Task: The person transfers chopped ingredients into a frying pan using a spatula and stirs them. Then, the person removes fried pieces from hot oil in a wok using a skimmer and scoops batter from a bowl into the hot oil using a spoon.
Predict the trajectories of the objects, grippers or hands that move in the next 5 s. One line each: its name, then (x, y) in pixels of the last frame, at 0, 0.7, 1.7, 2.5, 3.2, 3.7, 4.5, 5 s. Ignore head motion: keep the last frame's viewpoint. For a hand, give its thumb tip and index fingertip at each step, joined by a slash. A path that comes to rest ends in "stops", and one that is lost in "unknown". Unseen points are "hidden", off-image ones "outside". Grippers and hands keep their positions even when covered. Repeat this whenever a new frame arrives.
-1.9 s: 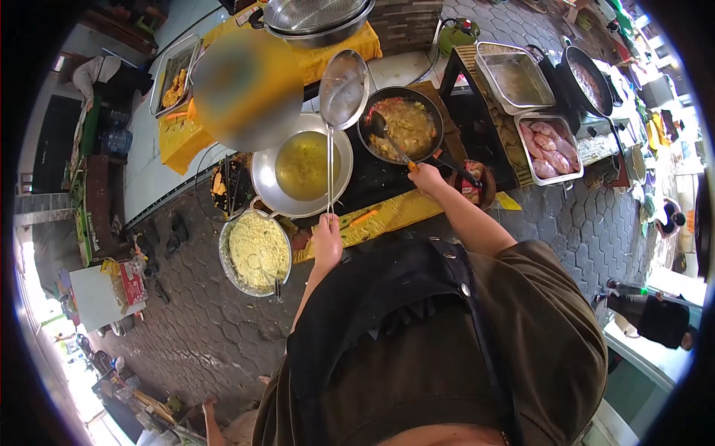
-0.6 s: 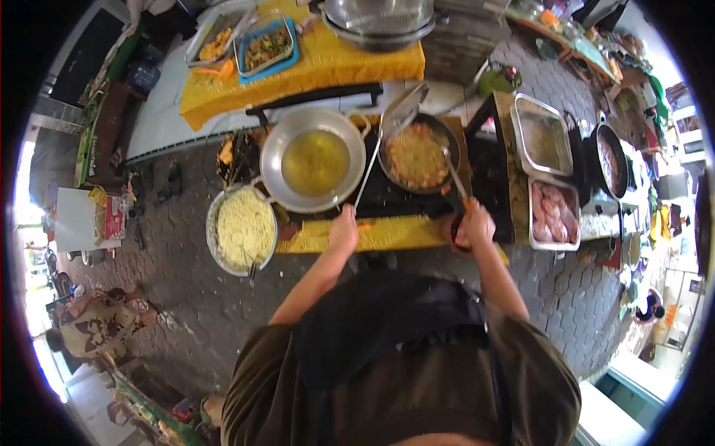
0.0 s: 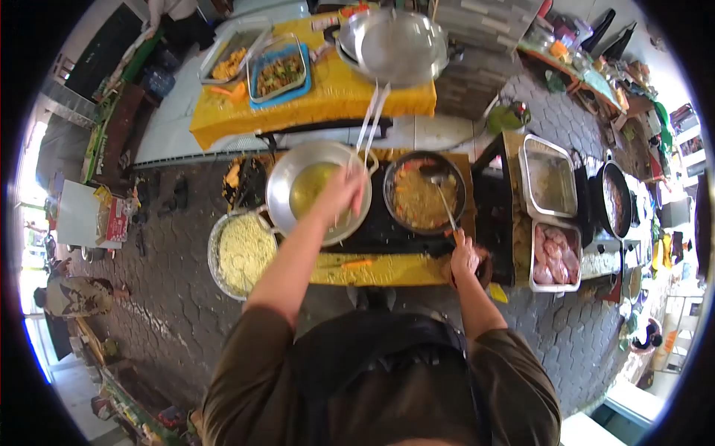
metal batter spoon: (246, 276) (246, 276) (236, 279) (236, 269) (243, 284) (234, 285) (240, 285) (229, 287)
left hand: (366, 171)/(363, 183) (364, 91)/(383, 100) (243, 301)/(246, 302) (236, 322)/(243, 322) (259, 359)/(264, 360) (254, 354)/(259, 355) (250, 353)/(255, 353) (248, 355)/(253, 355)
right hand: (461, 248)/(463, 230) (448, 254)/(451, 233) (240, 297)/(239, 290) (235, 288)/(240, 282) (243, 298)/(246, 293) (234, 291)/(235, 292) (241, 298)/(242, 296) (232, 299)/(232, 299)

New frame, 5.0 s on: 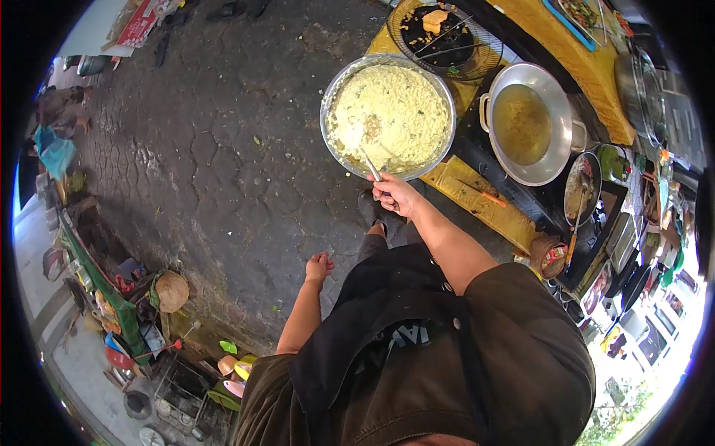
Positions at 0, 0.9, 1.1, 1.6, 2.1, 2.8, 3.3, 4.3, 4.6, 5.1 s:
metal batter spoon: (365, 157) (524, 158) (518, 157) (516, 158) (523, 157) (523, 158) (516, 157) (520, 163) (515, 150) (370, 103)
left hand: (327, 254)/(329, 254) (321, 231)/(323, 231) (321, 231)/(322, 231) (326, 234)/(327, 234) (336, 232)/(336, 234) (343, 235)/(343, 236) (347, 235)/(347, 235) (340, 237)/(342, 236) (353, 216)/(353, 218) (378, 186)/(378, 187)
right hand: (378, 183)/(373, 181) (514, 183)/(520, 177) (510, 182)/(514, 180) (509, 188)/(512, 182) (511, 189)/(521, 181) (531, 171)/(527, 176) (519, 174)/(518, 178) (511, 194)/(519, 183) (512, 185)/(508, 175) (377, 130)/(380, 118)

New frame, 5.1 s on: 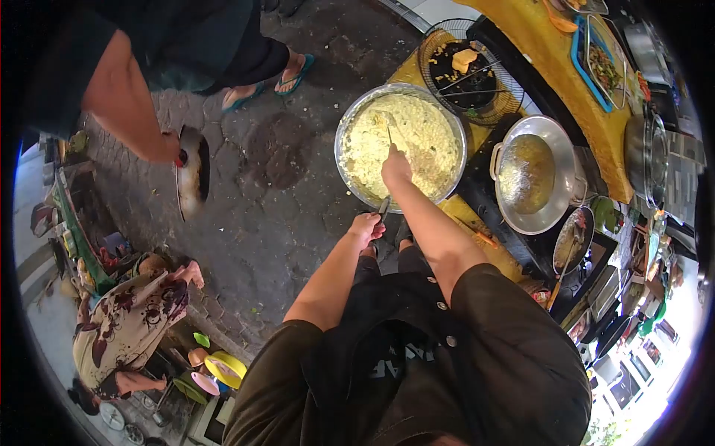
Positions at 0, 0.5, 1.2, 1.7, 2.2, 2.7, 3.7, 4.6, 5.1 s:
metal batter spoon: (389, 133) (366, 154) (382, 161) (363, 169) (409, 165) (539, 167) (546, 171) (558, 149) (564, 162)
left hand: (381, 215)/(381, 215) (379, 215)/(380, 215) (345, 248)/(346, 248) (349, 257)/(349, 257) (339, 261)/(338, 260) (345, 246)/(346, 245) (372, 242)/(370, 241) (372, 238)/(371, 237) (351, 231)/(352, 231)
right hand: (391, 161)/(395, 149) (369, 175)/(365, 171) (393, 187)/(389, 177) (367, 190)/(365, 185) (430, 201)/(422, 189) (536, 197)/(545, 183) (565, 200)/(560, 188) (580, 171)/(571, 160) (571, 196)/(570, 184)

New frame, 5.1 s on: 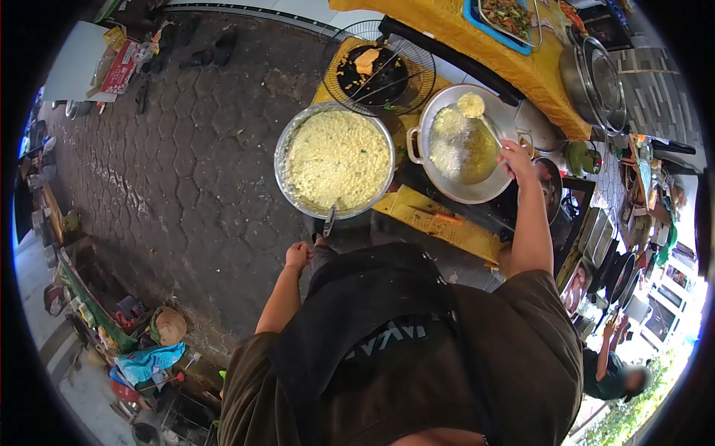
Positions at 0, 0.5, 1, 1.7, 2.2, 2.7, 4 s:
metal batter spoon: (485, 122) (330, 171) (321, 142) (334, 144) (368, 138) (344, 171) (357, 195)
ladle with black and silver handle: (330, 219) (330, 219) (330, 219) (315, 210) (279, 203) (265, 160) (262, 163)
left hand: (306, 244)/(309, 244) (264, 243)/(267, 246) (314, 228)/(318, 232) (311, 218)/(308, 227) (272, 214)/(265, 216) (260, 163)/(253, 161) (267, 229)/(267, 228)
right hand: (502, 152)/(500, 140) (345, 195)/(344, 180) (328, 174)/(330, 156) (339, 173)/(343, 155) (376, 163)/(375, 149) (355, 204)/(356, 183) (358, 217)/(361, 209)

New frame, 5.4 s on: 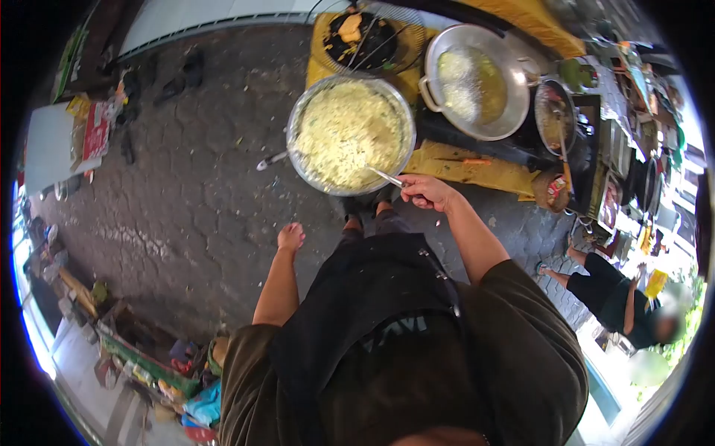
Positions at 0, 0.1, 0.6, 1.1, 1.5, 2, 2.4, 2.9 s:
metal batter spoon: (378, 173) (395, 154) (501, 72) (495, 67) (498, 61) (508, 57) stops
left hand: (300, 225)/(302, 225) (300, 226)/(301, 226) (326, 211)/(326, 212) (334, 220)/(334, 220) (338, 218)/(338, 220) stops
right hand: (409, 192)/(397, 181) (434, 181)/(421, 168) (516, 104)/(514, 86) (512, 101)/(508, 82) (514, 97)/(511, 79) (523, 95)/(522, 79) (523, 95)/(518, 81) (516, 97)/(516, 80)

